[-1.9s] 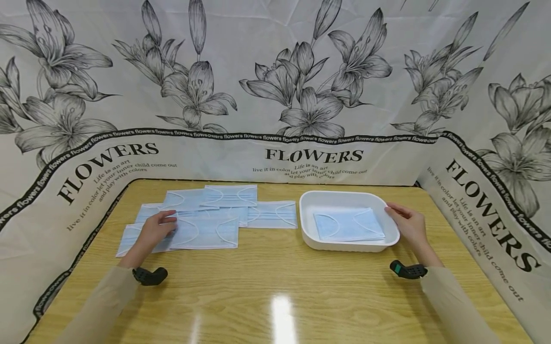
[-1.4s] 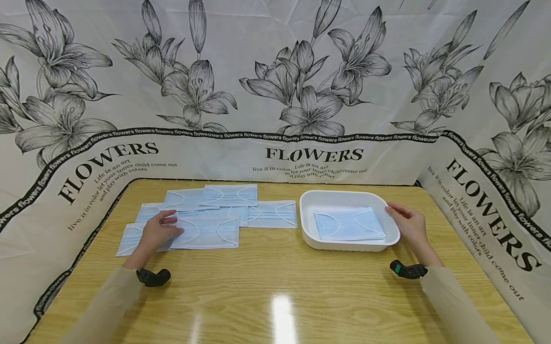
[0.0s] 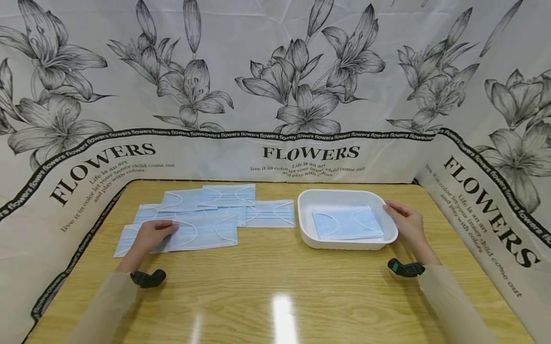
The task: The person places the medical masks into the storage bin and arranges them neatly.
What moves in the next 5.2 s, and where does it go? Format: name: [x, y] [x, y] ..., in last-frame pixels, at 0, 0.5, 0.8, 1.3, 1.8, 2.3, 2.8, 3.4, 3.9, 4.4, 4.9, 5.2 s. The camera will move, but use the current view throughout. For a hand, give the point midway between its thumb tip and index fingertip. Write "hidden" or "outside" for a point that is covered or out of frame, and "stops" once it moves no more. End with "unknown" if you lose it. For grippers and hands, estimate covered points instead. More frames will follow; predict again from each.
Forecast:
light blue medical mask: [204, 232] [204, 230] [207, 227] [214, 225] [221, 222] [229, 220] [240, 217] [253, 214] [262, 211] [272, 208] [286, 208] [295, 209]
left hand: [185, 225] [186, 221] [189, 216] [195, 211] [202, 208] [209, 205] [220, 202] [234, 200] [241, 196] [250, 191] [263, 189] [274, 190]

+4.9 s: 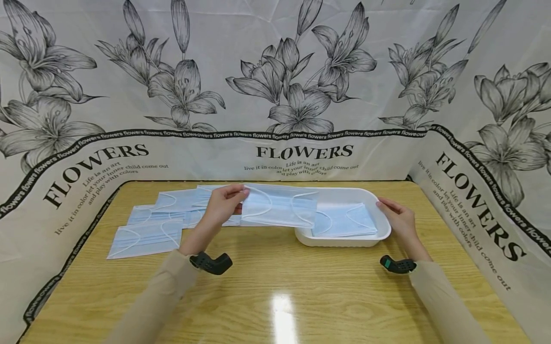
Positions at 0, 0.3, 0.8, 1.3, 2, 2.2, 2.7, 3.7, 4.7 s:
light blue medical mask: [279, 206] [288, 207] [302, 211] [311, 213] [322, 209] [324, 209] [332, 207] [345, 207] [347, 209]
left hand: [256, 188] [267, 189] [282, 195] [290, 197] [304, 196] [307, 196] [315, 194] [330, 193] [331, 195]

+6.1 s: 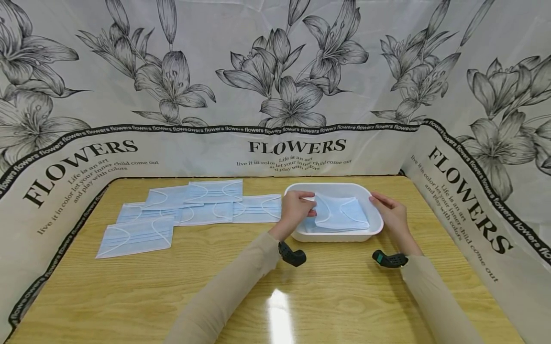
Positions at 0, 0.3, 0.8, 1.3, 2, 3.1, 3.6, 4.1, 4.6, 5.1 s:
left hand: [323, 198] [321, 198] [319, 200] [317, 198] [302, 198] [251, 192] [231, 193] [215, 194] [199, 196] [179, 201]

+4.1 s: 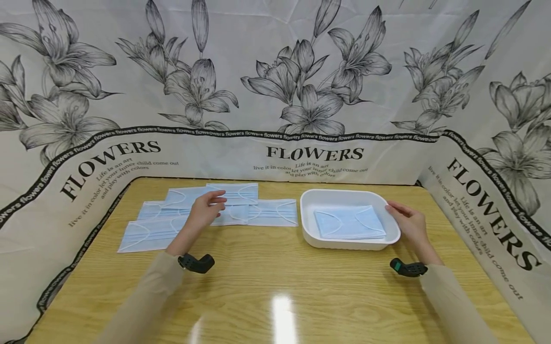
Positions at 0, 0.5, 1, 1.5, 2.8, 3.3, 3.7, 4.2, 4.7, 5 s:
left hand: [234, 196] [218, 197] [200, 201] [181, 202] [147, 210] [143, 215] [140, 218] [140, 226] stops

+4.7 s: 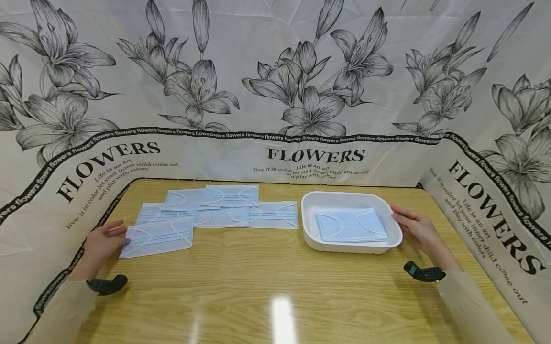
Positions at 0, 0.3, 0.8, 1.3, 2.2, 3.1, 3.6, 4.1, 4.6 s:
light blue medical mask: [158, 237] [159, 237] [162, 238] [163, 237] [167, 238] [177, 234] [182, 231] [187, 228] [196, 226]
left hand: [136, 232] [137, 232] [139, 233] [141, 233] [144, 236] [154, 230] [159, 227] [165, 221] [173, 220]

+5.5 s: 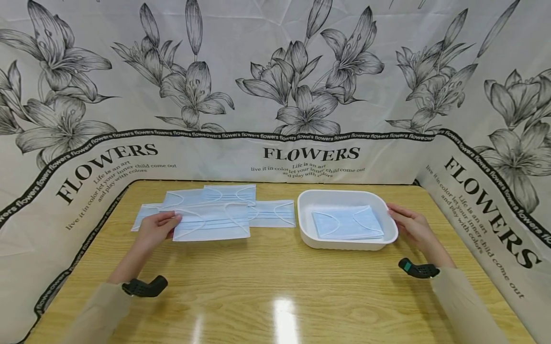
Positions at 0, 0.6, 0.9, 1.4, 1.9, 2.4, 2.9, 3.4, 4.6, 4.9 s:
light blue medical mask: [212, 221] [228, 216] [234, 213] [246, 212] [258, 211] [269, 207] [283, 207] [296, 207] [329, 202] [335, 202]
left hand: [190, 214] [206, 207] [212, 204] [224, 201] [236, 200] [248, 196] [260, 194] [274, 194] [306, 191] [312, 191]

